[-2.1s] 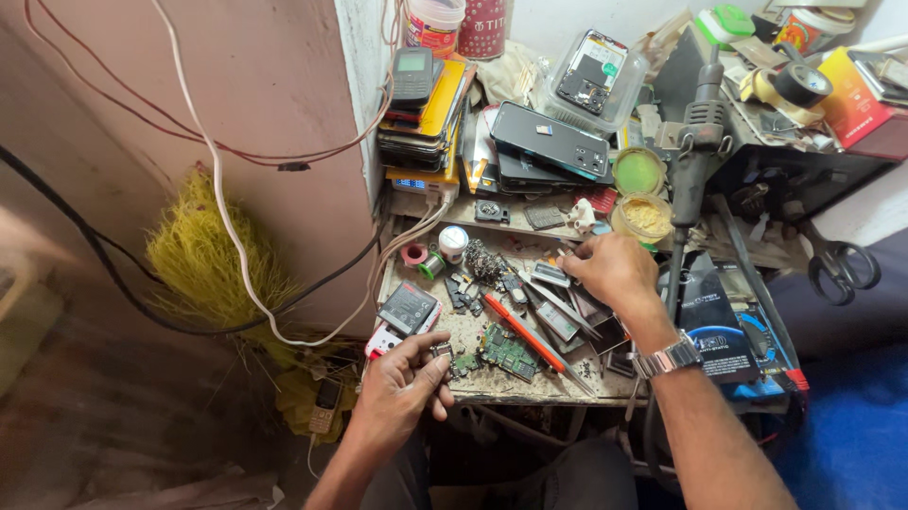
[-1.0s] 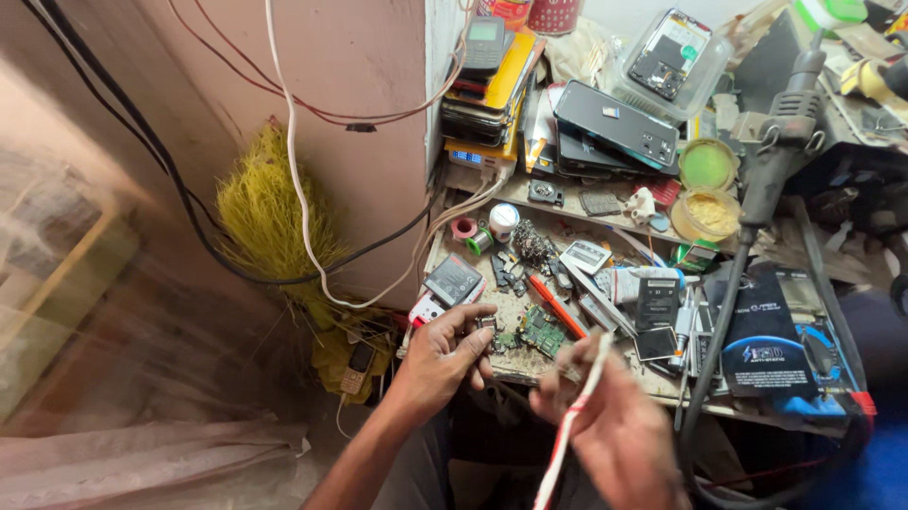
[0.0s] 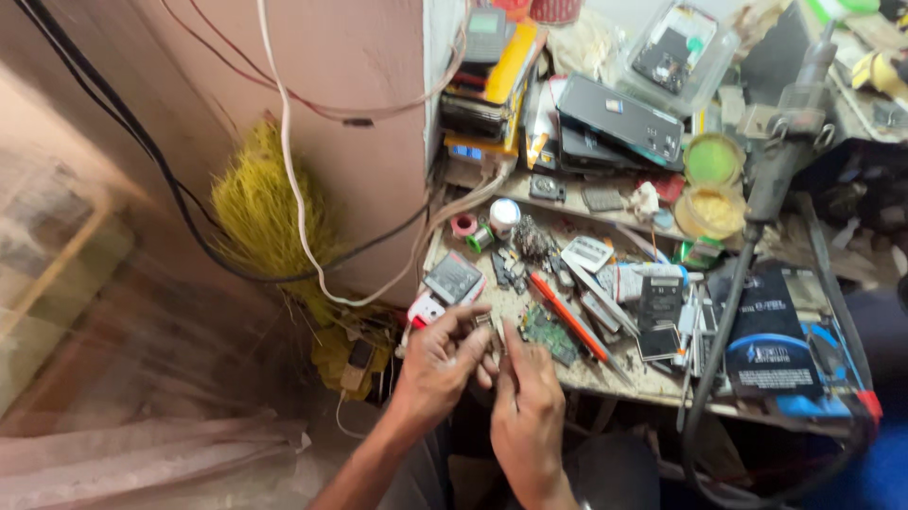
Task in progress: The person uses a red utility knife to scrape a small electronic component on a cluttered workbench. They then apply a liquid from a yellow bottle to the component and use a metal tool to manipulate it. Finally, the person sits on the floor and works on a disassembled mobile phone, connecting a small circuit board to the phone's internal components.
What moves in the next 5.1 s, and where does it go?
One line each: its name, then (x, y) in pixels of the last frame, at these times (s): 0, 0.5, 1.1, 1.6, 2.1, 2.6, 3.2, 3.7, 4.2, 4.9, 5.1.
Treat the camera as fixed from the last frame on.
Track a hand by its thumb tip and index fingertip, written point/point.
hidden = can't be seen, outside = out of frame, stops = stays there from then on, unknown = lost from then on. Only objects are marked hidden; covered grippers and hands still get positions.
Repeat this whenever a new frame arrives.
small dark circuit board: (482, 322) (482, 314) (486, 319) (481, 306) (489, 315) (492, 308) (480, 307) (483, 305) (486, 303) stops
red and white toothbrush: (501, 333) (497, 327) (501, 342) (522, 346) (504, 332) (508, 327) (499, 327) (499, 323) (504, 320) stops
left hand: (483, 331)/(490, 309) (484, 332)/(490, 309) (488, 323)/(493, 297) stops
right hand: (505, 367)/(505, 326) (503, 361)/(506, 319) (503, 361)/(507, 316) (526, 362)/(526, 326) (507, 355)/(509, 316) (510, 356)/(511, 320) (506, 356)/(510, 314) (506, 356)/(510, 320) (507, 351)/(511, 311) (511, 353)/(513, 309) (511, 357)/(510, 312)

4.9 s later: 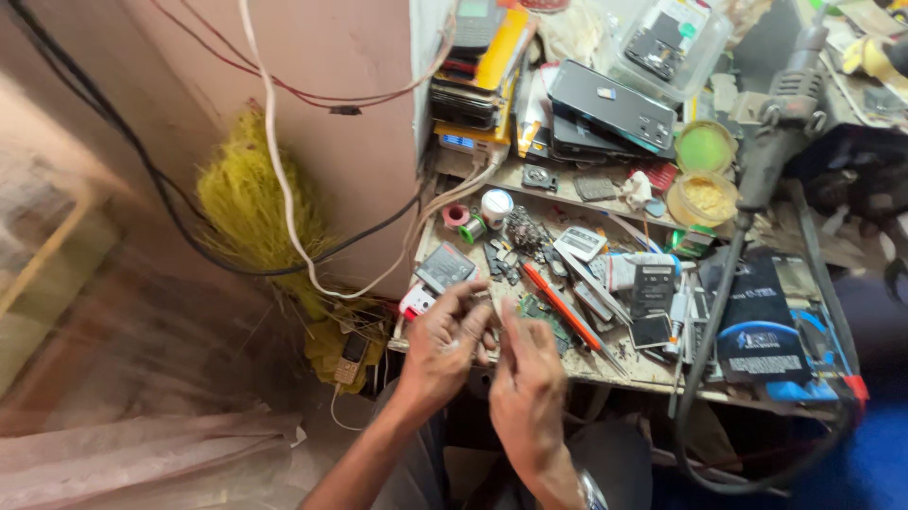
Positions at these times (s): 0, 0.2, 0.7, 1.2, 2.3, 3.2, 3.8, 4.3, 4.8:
small dark circuit board: (481, 297) (483, 299) (486, 303) (479, 297) (484, 301) (486, 307) (483, 305) (488, 312) (489, 314)
red and white toothbrush: (498, 312) (500, 311) (503, 316) (520, 340) (503, 323) (684, 243) (622, 224) (633, 261) (647, 308)
left hand: (482, 315)/(486, 286) (484, 314)/(488, 287) (484, 313)/(488, 289) (478, 310)/(484, 281) (482, 314)/(488, 289) (476, 312)/(471, 298) (476, 309)/(480, 296) (477, 325)/(487, 318) (474, 328)/(484, 320)
right hand: (505, 348)/(506, 304) (505, 352)/(504, 306) (509, 355)/(506, 311) (528, 361)/(527, 321) (504, 344)/(504, 305) (673, 263)/(689, 222) (625, 235)/(626, 218) (615, 269)/(632, 241) (543, 312)/(551, 301)

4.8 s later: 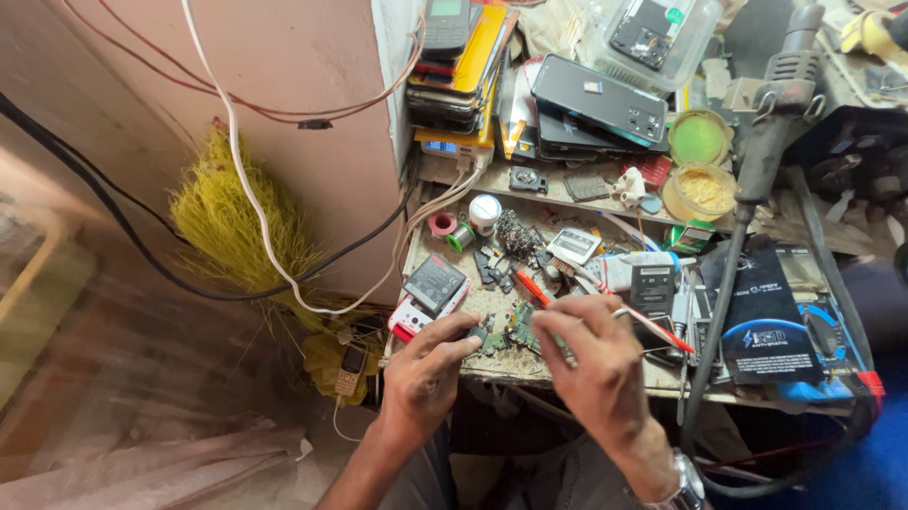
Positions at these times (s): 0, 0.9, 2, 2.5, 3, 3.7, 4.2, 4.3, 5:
left hand: (463, 346)/(473, 339) (465, 355)/(476, 345) (475, 341)/(467, 321) (476, 336)/(476, 313) (477, 338)/(479, 316) (484, 339)/(494, 332) (484, 335)/(491, 328) (485, 340)/(490, 325) (463, 331)/(458, 314)
right hand: (536, 327)/(543, 316) (501, 339)/(505, 331) (495, 340)/(499, 318) (507, 336)/(504, 319) (507, 337)/(502, 320) (507, 339)/(505, 328) (508, 340)/(505, 326) (507, 336)/(505, 319) (642, 358)/(651, 347)

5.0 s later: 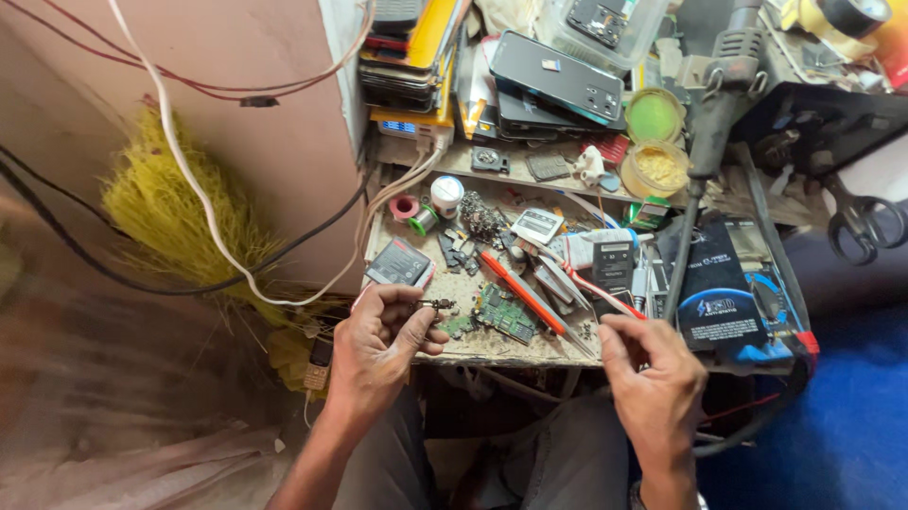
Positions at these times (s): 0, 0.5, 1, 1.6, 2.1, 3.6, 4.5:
small dark circuit board: (438, 303) (438, 310) (431, 311) (427, 311) (431, 313) (440, 324) (454, 331)
left hand: (428, 313)/(423, 295) (429, 315)/(432, 293) (427, 313)/(431, 287) (427, 321)/(430, 291) (429, 322)/(430, 288) (420, 326)/(418, 317) (439, 336)/(442, 321)
right hand: (604, 330)/(613, 319) (553, 341)/(564, 327) (553, 332)/(562, 332) (501, 323)/(495, 305) (476, 326)/(471, 304) (453, 338)/(462, 314) (463, 340)/(467, 317)

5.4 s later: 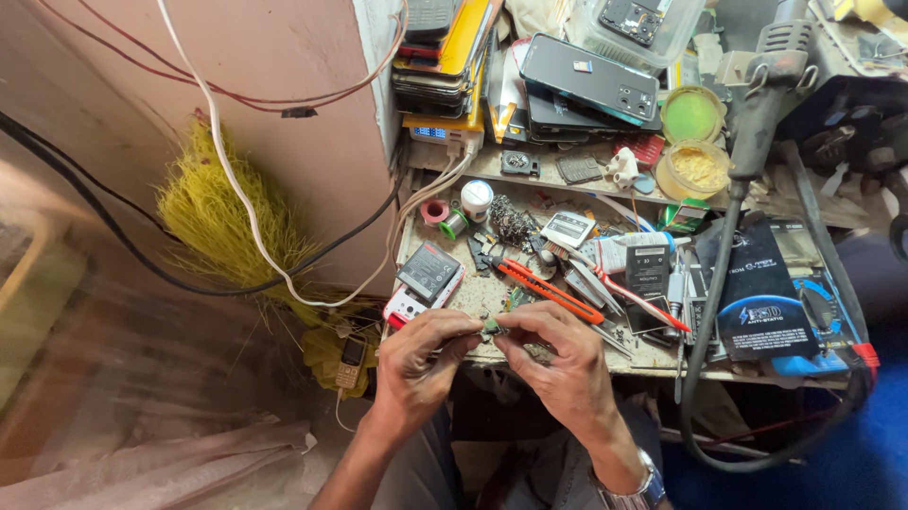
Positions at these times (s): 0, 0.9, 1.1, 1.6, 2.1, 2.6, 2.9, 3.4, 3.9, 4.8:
left hand: (475, 338)/(472, 325) (471, 344)/(478, 330) (471, 343)/(478, 329) (476, 338)/(466, 327) (478, 340)/(468, 333) (474, 352)/(473, 336) (475, 357)/(475, 339) (478, 359)/(478, 342) (481, 343)/(472, 333) (474, 344)/(476, 331)
right hand: (500, 343)/(501, 320) (497, 344)/(496, 325) (502, 345)/(501, 330) (517, 335)/(513, 327) (503, 325)/(495, 324) (502, 329)/(498, 316) (499, 328)/(493, 325) (501, 328)/(497, 328) (522, 319)/(510, 315) (501, 348)/(498, 326)

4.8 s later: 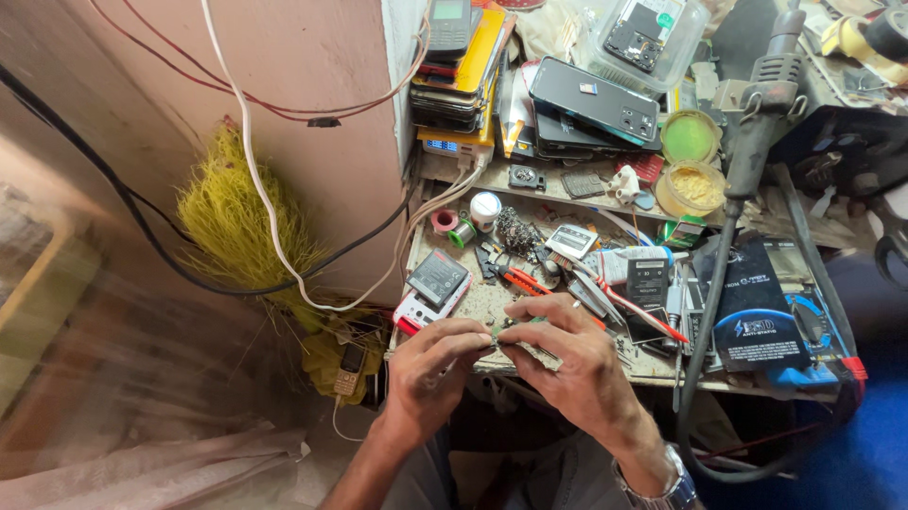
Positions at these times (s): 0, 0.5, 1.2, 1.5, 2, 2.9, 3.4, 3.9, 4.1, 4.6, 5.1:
small dark circuit board: (497, 337) (497, 335) (598, 356) (605, 367) (632, 372) (691, 384) outside outside outside outside (561, 504)
disassembled smartphone with green sticker: (641, 33) (641, 33) (641, 33) (641, 33) (668, 4) outside outside outside outside outside outside
left hand: (481, 348)/(484, 335) (486, 349)/(481, 327) (553, 133)/(547, 91) (562, 113)/(563, 74) (685, 38)/outside (674, 45)/outside outside outside outside outside (483, 346)/(469, 345)
right hand: (507, 353)/(505, 331) (512, 350)/(514, 332) (623, 372)/(624, 364) (632, 385)/(633, 376) unknown

